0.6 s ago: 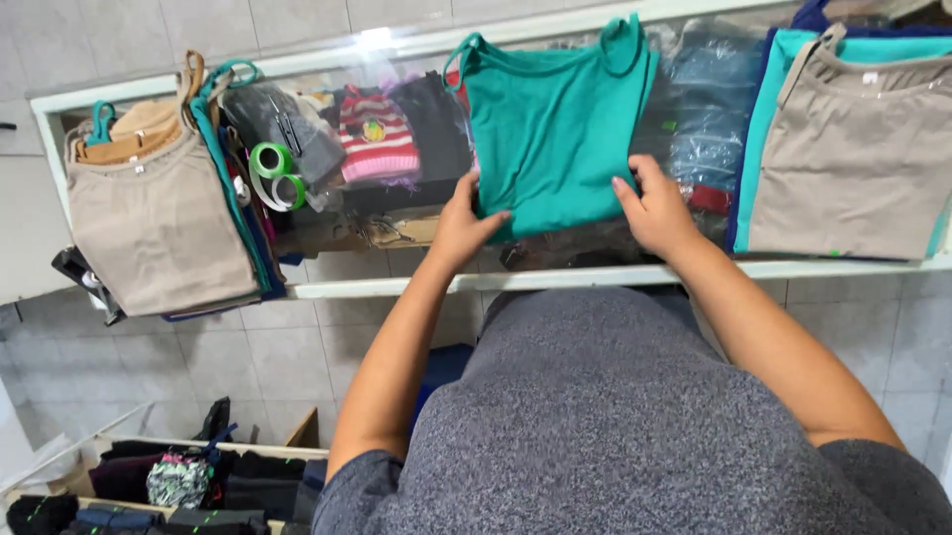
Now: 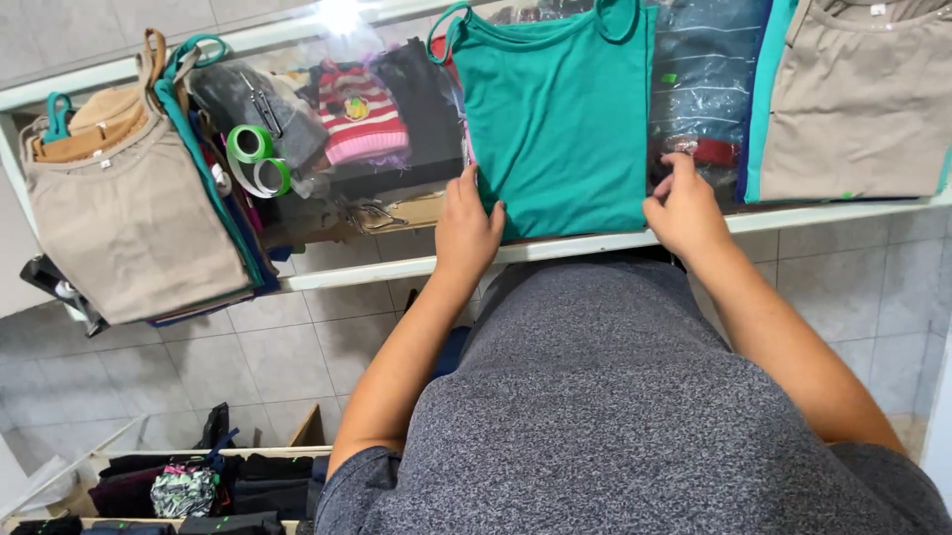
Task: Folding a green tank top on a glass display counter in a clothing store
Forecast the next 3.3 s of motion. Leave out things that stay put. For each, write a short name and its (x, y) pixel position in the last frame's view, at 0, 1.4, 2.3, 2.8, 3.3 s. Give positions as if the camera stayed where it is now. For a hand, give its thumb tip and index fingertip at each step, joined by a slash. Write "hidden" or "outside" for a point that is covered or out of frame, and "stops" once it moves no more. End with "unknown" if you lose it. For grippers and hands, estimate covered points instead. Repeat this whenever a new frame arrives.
left hand: (497, 206)/(472, 166) (486, 40)/(485, 26) (567, 105)/(540, 40) (566, 173)/(552, 120) (474, 277)/(444, 271)
right hand: (652, 200)/(666, 163) (663, 13)/outside (598, 131)/(639, 52) (691, 192)/(700, 158) (589, 214)/(608, 192)

